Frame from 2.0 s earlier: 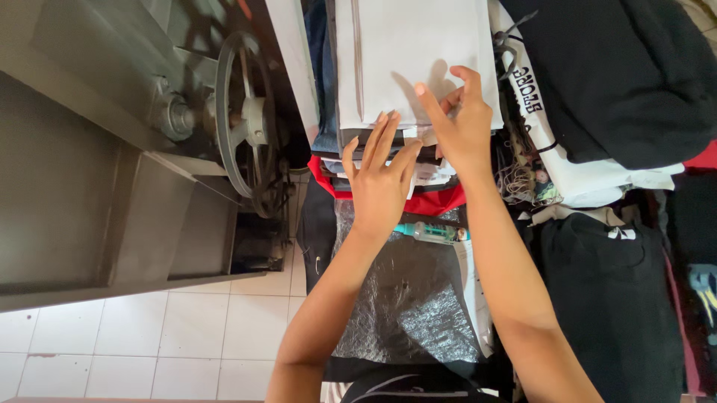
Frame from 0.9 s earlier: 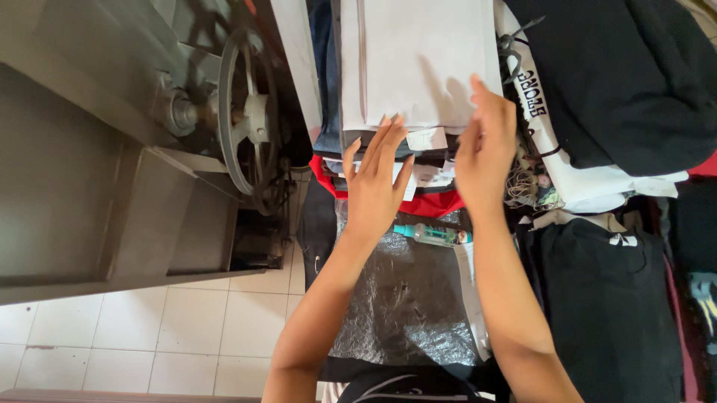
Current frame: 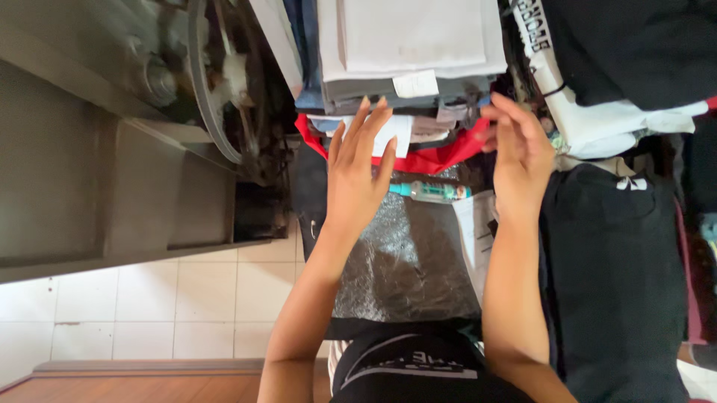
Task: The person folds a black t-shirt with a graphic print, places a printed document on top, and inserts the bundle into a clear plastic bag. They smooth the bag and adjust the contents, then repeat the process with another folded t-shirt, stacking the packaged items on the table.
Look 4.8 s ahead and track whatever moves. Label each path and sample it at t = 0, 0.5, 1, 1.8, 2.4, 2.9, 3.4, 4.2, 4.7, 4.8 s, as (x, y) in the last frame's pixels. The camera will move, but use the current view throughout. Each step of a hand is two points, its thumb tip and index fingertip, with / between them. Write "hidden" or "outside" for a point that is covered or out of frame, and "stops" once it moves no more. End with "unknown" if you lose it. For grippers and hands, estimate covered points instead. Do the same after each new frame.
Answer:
small spray bottle with teal cap: (430, 191) (430, 191) (430, 191) (425, 195) (487, 179) (496, 159) (493, 153) (498, 119) (495, 129) (495, 129)
left hand: (391, 143)/(386, 115) (378, 224)/(367, 197) (371, 249)/(356, 214) (412, 244)/(392, 201) (411, 248)/(394, 203) (411, 250)/(399, 209) (411, 254)/(402, 218) (412, 267)/(405, 233) stops
right hand: (504, 116)/(497, 96) (404, 210)/(413, 167) (373, 240)/(382, 190) (429, 210)/(439, 182) (465, 182)/(497, 166) (481, 161)/(518, 133) (481, 174)/(535, 142) (475, 142)/(504, 97) (456, 162)/(476, 126) (451, 174)/(464, 147)

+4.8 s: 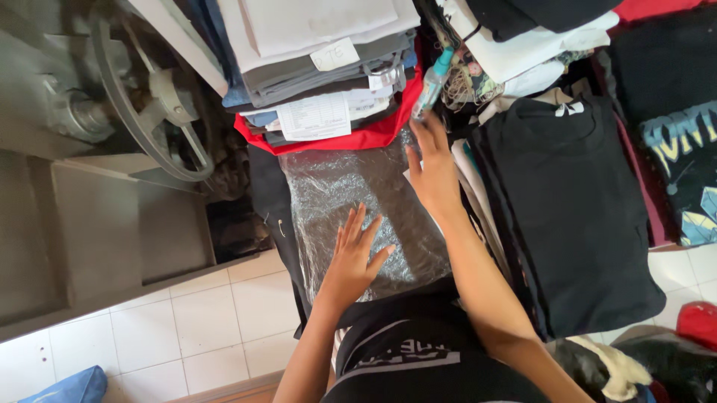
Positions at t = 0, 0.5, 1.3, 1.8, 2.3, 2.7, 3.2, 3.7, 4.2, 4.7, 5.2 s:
printed paper receipt: (410, 179) (422, 175) (348, 237) (327, 227) (384, 252) (393, 253) (388, 219) (371, 215) (376, 204) stops
left hand: (391, 249)/(378, 217) (384, 236)/(364, 202) (307, 200)/(318, 186) (282, 208)/(295, 191) (407, 224)/(390, 198) (401, 228)/(379, 232) (379, 193)/(350, 216) (354, 193)/(340, 217) (353, 189)/(346, 189) (371, 197)/(340, 169) (563, 196)/(534, 143)
right hand: (409, 147)/(413, 117) (423, 194)/(423, 186) (402, 231)/(399, 229) (409, 231)/(407, 226) (407, 205)/(407, 206) (420, 170)/(410, 178) (416, 182)/(405, 190) (398, 177)/(402, 194) (399, 160)/(398, 174) (398, 217)/(423, 169) (618, 203)/(667, 147)

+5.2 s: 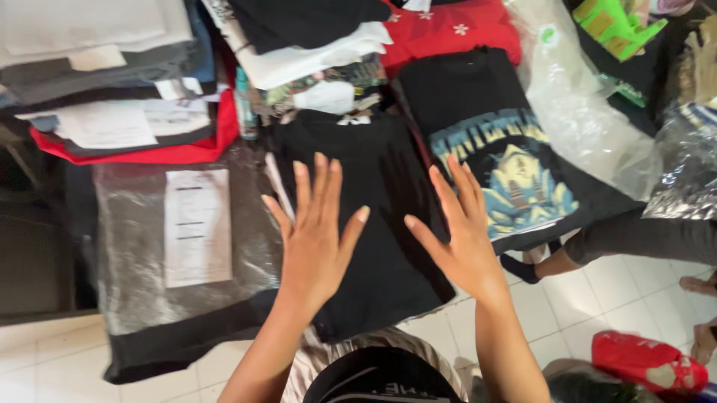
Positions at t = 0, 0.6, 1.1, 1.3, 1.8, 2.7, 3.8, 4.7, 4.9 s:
pack of clear plastic bags with green leaf label: (577, 106) (577, 106) (577, 106) (579, 87) (516, 39) (507, 81) (496, 110) (469, 123) (487, 114)
left hand: (364, 216)/(330, 168) (477, 202)/(461, 151) (553, 75)/(531, 35) (543, 84)/(522, 44) (511, 37)/(475, 20) (519, 86)/(507, 17) (498, 59)/(465, 32) (471, 107)/(429, 57) (523, 81)/(508, 15)
right hand: (412, 220)/(434, 167) (476, 175)/(493, 129) (542, 88)/(584, 29) (555, 70)/(566, 20) (520, 80)/outside (568, 20)/outside (520, 94)/(506, 73) (544, 4)/outside outside

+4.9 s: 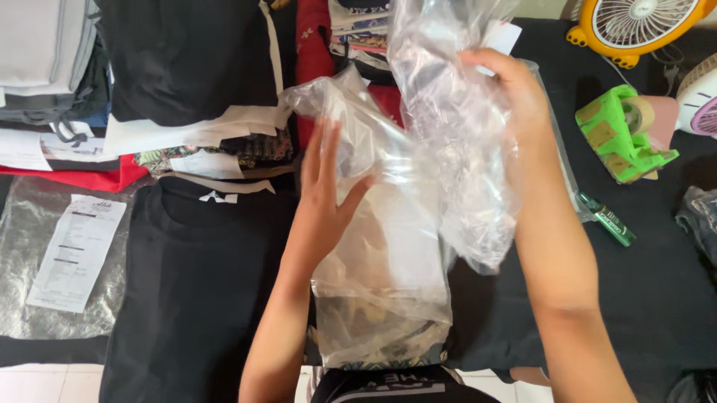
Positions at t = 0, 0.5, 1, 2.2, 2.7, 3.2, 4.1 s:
pack of clear plastic bags with green leaf label: (392, 196) (380, 199) (385, 193) (386, 200) (381, 203) (463, 181) (514, 178)
left hand: (372, 181)/(334, 121) (371, 147)/(303, 98) (419, 200)/(422, 167) (388, 236)/(396, 215) (341, 199)/(311, 160) (423, 171)/(441, 125) (375, 219)/(343, 172)
right hand: (472, 57)/(463, 53) (471, 116)/(490, 103) (430, 191)/(431, 183) (432, 182)/(450, 133) (420, 196)/(440, 179) (510, 165)/(525, 158) (335, 188)/(343, 127)

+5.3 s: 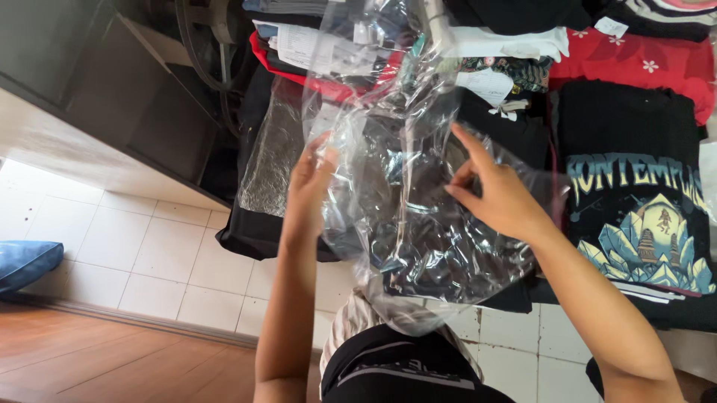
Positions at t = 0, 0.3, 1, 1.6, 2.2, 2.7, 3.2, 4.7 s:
printed paper receipt: (332, 132) (332, 132) (332, 132) (322, 143) (445, 173) (652, 257) (547, 238) outside
single clear plastic bag: (414, 190) (446, 235) (326, 288) (271, 253) (300, 270) (377, 300) (426, 344) (568, 361)
left hand: (334, 154)/(333, 137) (356, 197)/(362, 186) (260, 238)/(280, 225) (275, 209)/(287, 213) (325, 231)/(327, 228) (384, 273)/(382, 270) (387, 276)/(391, 272) (586, 302)/(589, 290)
right hand: (447, 196)/(449, 135) (478, 225)/(478, 185) (360, 260)/(358, 236) (327, 183)/(346, 151) (459, 232)/(492, 214) (644, 306)/(667, 294) (544, 263)/(562, 240) outside

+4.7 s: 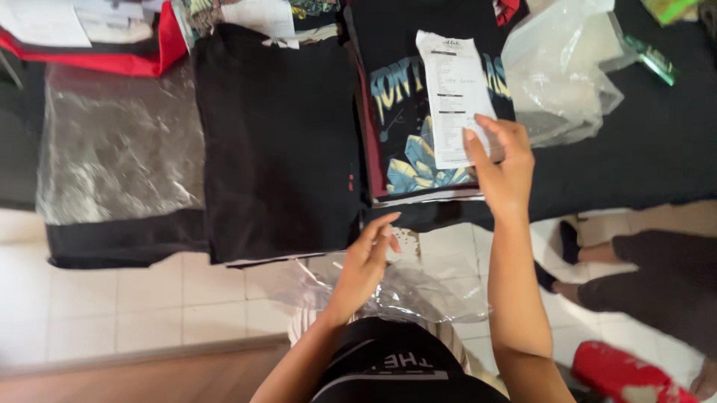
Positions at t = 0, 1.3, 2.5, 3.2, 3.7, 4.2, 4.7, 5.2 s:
printed paper receipt: (457, 100) (448, 138) stops
stack of folded shirts with black graphic t-shirt on top: (431, 90) (416, 106) (421, 118) (404, 100) (413, 114) (415, 112) (420, 116) (422, 123)
single clear plastic bag: (387, 289) (377, 247) stops
left hand: (385, 230)/(396, 217) (380, 212)/(376, 200) (383, 233)/(383, 235) (357, 189)/(359, 196) (346, 184)/(355, 197) (382, 180)/(365, 184) (379, 170)/(363, 176) (389, 180)/(369, 180)
right hand: (470, 133)/(479, 116) (501, 189)/(463, 191) (498, 199)/(489, 201) (469, 132)/(451, 139) (486, 143)/(469, 145) (480, 142)/(464, 149) (482, 129)/(463, 135) (483, 137)/(468, 148)

